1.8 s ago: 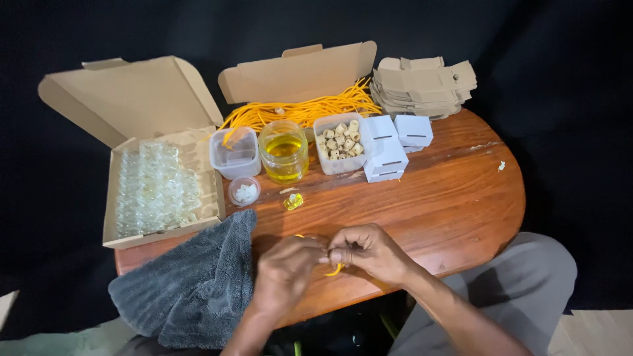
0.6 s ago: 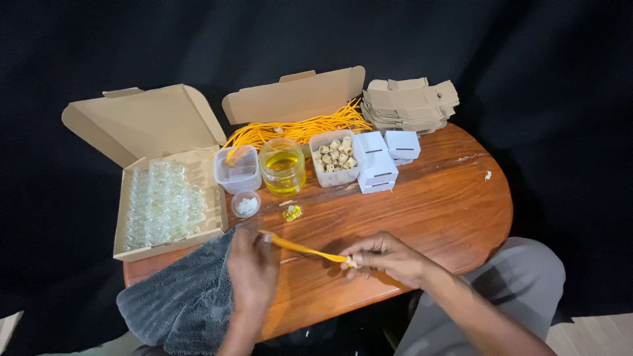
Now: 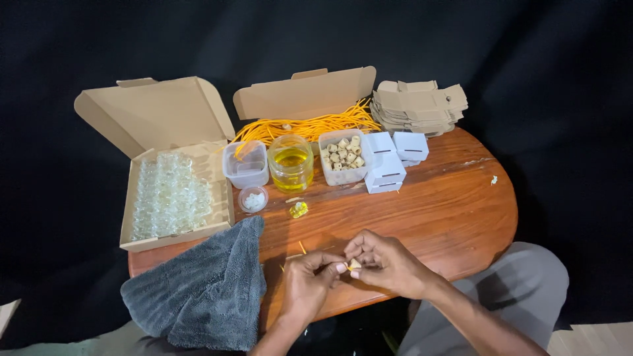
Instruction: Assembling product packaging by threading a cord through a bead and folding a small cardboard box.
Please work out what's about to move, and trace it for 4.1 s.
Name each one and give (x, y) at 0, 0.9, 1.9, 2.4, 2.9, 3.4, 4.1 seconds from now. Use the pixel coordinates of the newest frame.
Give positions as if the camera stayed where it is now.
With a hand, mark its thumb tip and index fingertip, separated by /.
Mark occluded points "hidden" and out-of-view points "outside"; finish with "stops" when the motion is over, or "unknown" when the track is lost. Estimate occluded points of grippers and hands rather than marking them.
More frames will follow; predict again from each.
wooden bead cap: (355, 264) (352, 270) (357, 270) (354, 266) (352, 248) (350, 229) (363, 225)
orange cord: (345, 265) (344, 271) (342, 269) (346, 267) (329, 260) (320, 239) (365, 243)
small glass bottle of yellow liquid: (299, 210) (299, 210) (299, 210) (299, 210) (299, 210) (299, 211) (341, 246)
left hand: (341, 265)/(346, 262) (339, 264)/(338, 267) (341, 267)/(339, 270) (340, 268)/(338, 269) (326, 247)/(326, 242) (297, 217)/(294, 211) (347, 251)/(342, 243)
right hand: (350, 274)/(349, 255) (347, 281)/(343, 259) (349, 274)/(350, 273) (351, 276)/(343, 274) (347, 259)/(341, 255) (350, 237)/(335, 231) (363, 231)/(347, 211)

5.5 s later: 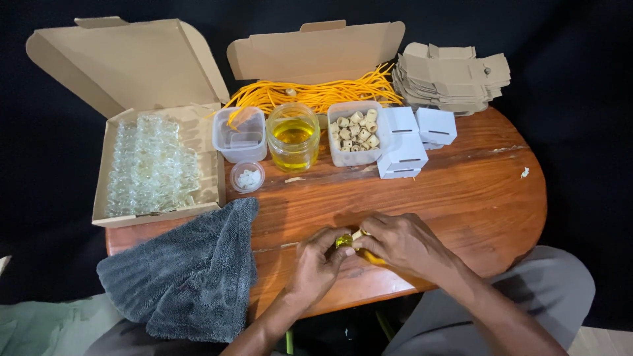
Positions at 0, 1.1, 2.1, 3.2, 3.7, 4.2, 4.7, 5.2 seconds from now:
wooden bead cap: (357, 235) (358, 235) (360, 234) (343, 225) (344, 227) (337, 219) (349, 212) (366, 191)
orange cord: (374, 259) (395, 278) (398, 278) (385, 255) (357, 229) (351, 226) (363, 224) (376, 207)
small glass bottle of yellow liquid: (343, 241) (344, 241) (345, 240) (334, 231) (335, 233) (337, 232) (346, 228) (356, 210)
left hand: (352, 247)/(351, 232) (352, 247)/(350, 230) (354, 245)/(352, 229) (341, 237)/(337, 223) (343, 237)/(336, 217) (337, 236)/(326, 207) (341, 234)/(326, 201) (313, 211)/(322, 203)
right hand: (358, 244)/(365, 245) (356, 240)/(373, 240) (359, 247)/(350, 221) (359, 232)/(347, 197) (347, 236)/(336, 209) (338, 250)/(334, 207) (347, 239)/(349, 199) (358, 225)/(352, 201)

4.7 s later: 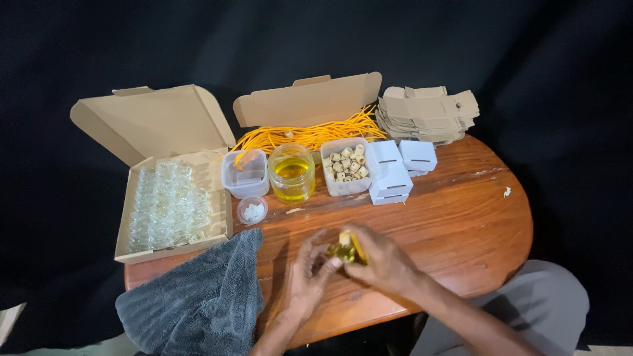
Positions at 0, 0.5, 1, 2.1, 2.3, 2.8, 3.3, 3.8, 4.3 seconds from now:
wooden bead cap: (345, 238) (361, 218) (353, 214) (339, 229) (328, 250) (310, 225) (262, 243) (262, 243) (258, 246)
orange cord: (359, 248) (371, 232) (361, 228) (348, 240) (342, 255) (323, 229) (270, 251) stops
small glass bottle of yellow liquid: (343, 253) (352, 236) (345, 229) (335, 250) (328, 264) (313, 240) (262, 258) (259, 261) (251, 261)
gray towel: (198, 298) (198, 298) (198, 298) (198, 298) (198, 298) (184, 299) stops
left hand: (340, 259)/(325, 229) (313, 240)/(321, 232) (307, 242)/(317, 244) (303, 238)/(310, 234) (306, 240)/(313, 234) (276, 255)/(233, 238) (238, 252)/(245, 255) (241, 251)/(230, 233) (217, 245)/(236, 253)
right hand: (345, 264)/(344, 226) (355, 250)/(348, 228) (337, 239)/(359, 214) (335, 258)/(339, 248) (338, 271)/(328, 243) (307, 255)/(307, 214) (254, 273)/(261, 236) (259, 248)/(267, 241) (253, 254)/(255, 248)

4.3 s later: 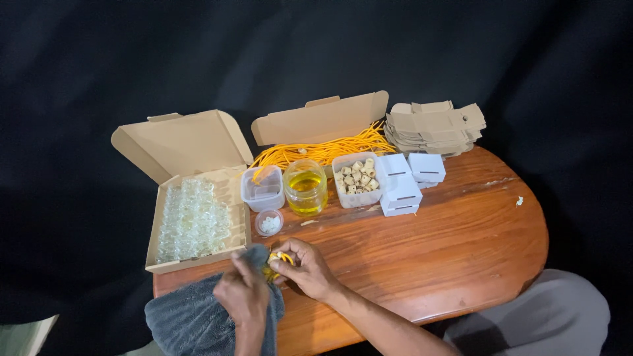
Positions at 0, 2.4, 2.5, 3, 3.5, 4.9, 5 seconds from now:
wooden bead cap: (276, 257) hidden hidden (323, 237) hidden (312, 226) (311, 226)
orange cord: (286, 258) hidden (315, 229) (332, 230) (335, 228) (342, 216) (342, 216)
small glass bottle of yellow liquid: (270, 272) (307, 224) (307, 225) (327, 250) (338, 260) (309, 232) (309, 233)
gray towel: (206, 309) (223, 304) stops
right hand: (272, 265)/(273, 259) (317, 221)/(306, 215) (323, 222)/(308, 214) (331, 230)/(320, 220) (330, 219)/(321, 219) (410, 127)/(404, 125) (418, 125)/(407, 127)

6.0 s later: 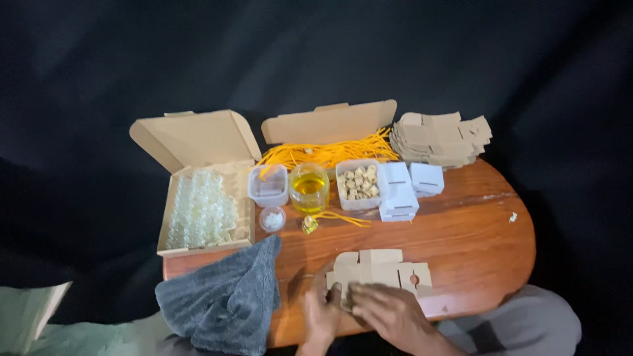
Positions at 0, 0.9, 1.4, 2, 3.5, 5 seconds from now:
flat brown and white cardboard box blank: (379, 277) (371, 282) (354, 285) (358, 281) (360, 293) (363, 292)
left hand: (336, 285)/(331, 261) (353, 299)/(343, 266) (355, 311)/(358, 278) (355, 283)/(343, 250) (359, 297)/(343, 264) (357, 328)/(338, 277)
right hand: (357, 308)/(352, 294) (398, 334)/(402, 266) (358, 311)/(352, 275) (348, 336)/(354, 269) (379, 314)/(381, 271) (389, 353)/(392, 277)

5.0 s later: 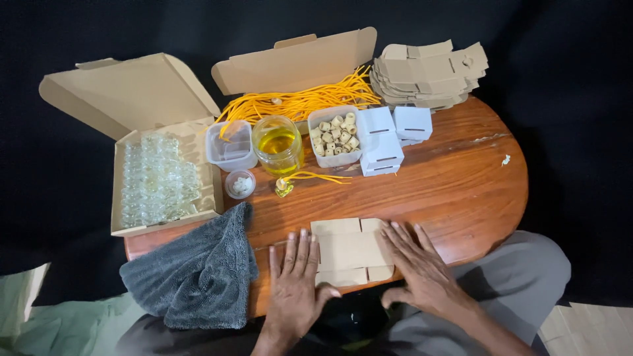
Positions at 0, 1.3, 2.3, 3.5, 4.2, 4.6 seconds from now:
flat brown and white cardboard box blank: (346, 251) (343, 237) (353, 240) (352, 243) (373, 248) (361, 276)
left hand: (341, 288)/(318, 239) (336, 253)/(325, 221) (341, 260)/(333, 224) (334, 297)/(320, 254) (332, 294)/(324, 250) (322, 285)/(331, 280)
right hand: (376, 307)/(377, 234) (358, 251)/(364, 205) (349, 286)/(346, 220) (382, 288)/(394, 220) (390, 298)/(385, 228) (405, 266)/(395, 261)

